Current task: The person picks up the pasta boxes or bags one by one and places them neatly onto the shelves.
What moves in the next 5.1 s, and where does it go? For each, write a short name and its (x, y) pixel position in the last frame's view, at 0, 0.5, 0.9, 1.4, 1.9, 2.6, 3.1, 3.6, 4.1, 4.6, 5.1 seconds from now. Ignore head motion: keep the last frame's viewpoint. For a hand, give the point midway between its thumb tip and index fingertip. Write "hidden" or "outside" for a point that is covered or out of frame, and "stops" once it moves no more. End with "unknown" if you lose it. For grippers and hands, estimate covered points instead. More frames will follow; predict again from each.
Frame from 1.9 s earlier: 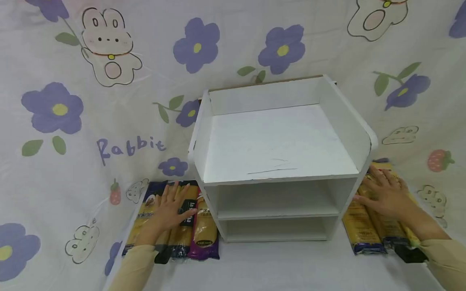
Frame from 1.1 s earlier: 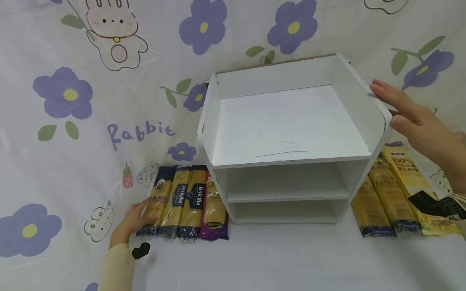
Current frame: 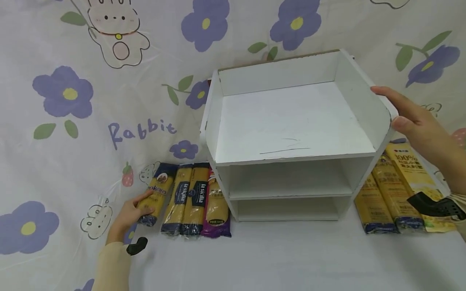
Ankara spaghetti bag with blue top: (158, 194) (154, 174) (156, 149) (169, 136) (201, 138) (228, 148) (232, 155) stops
left hand: (165, 194) (162, 186) (167, 172) (182, 168) (208, 171) (233, 181) (237, 184) stops

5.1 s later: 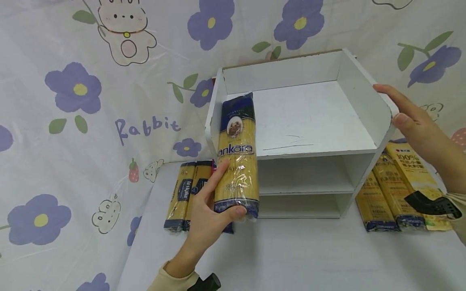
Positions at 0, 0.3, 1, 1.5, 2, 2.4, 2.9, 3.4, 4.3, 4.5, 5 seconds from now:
Ankara spaghetti bag with blue top: (237, 151) (237, 148) (238, 142) (239, 143) (239, 143) (240, 135) (238, 127) stops
left hand: (240, 179) (239, 173) (237, 171) (245, 199) (249, 201) (251, 194) (249, 179) (238, 184) (182, 180) (185, 192) (189, 202)

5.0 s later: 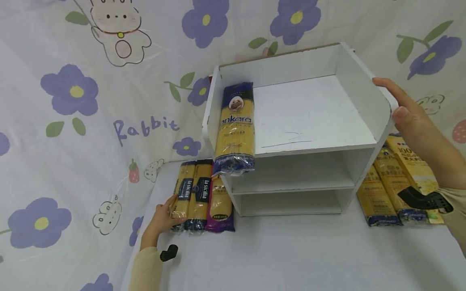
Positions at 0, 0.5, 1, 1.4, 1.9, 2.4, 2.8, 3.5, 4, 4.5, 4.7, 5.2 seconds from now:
La Sicilia spaghetti bag with blue ends: (182, 195) (181, 195) (178, 195) (179, 195) (172, 178) (170, 161) (162, 146) (200, 127) (249, 125) (280, 140) (281, 144) (279, 144)
left hand: (190, 201) (189, 196) (188, 195) (188, 196) (185, 184) (189, 174) (187, 166) (214, 165) (256, 170) (285, 177) stops

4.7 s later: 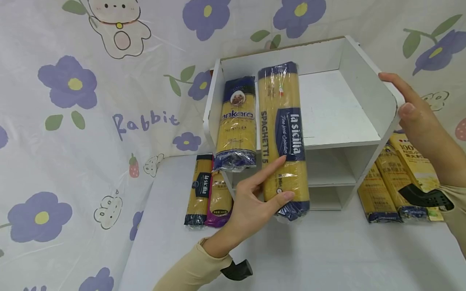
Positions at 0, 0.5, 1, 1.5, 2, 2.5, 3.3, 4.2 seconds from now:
left hand: (287, 173) (286, 172) (285, 169) (287, 169) (288, 168) (290, 170) (291, 174) (298, 218)

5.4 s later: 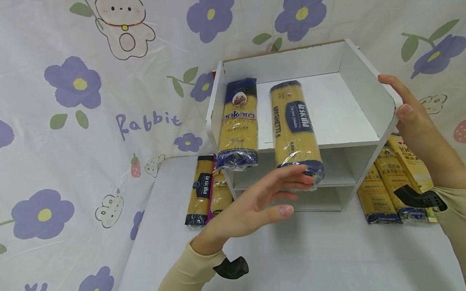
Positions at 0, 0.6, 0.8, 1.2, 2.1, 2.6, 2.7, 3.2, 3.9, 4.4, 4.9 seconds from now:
La Sicilia spaghetti bag with blue ends: (294, 129) (293, 121) (292, 119) (292, 113) stops
left hand: (298, 183) (298, 170) (299, 167) (299, 159) (225, 192) (202, 184) (203, 188) (207, 202) (209, 197) (207, 193) (205, 192)

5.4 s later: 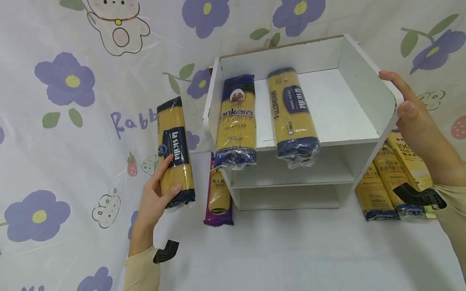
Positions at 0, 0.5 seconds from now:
La Sicilia spaghetti bag with dark navy ends: (175, 152) (187, 130)
left hand: (185, 169) (195, 165)

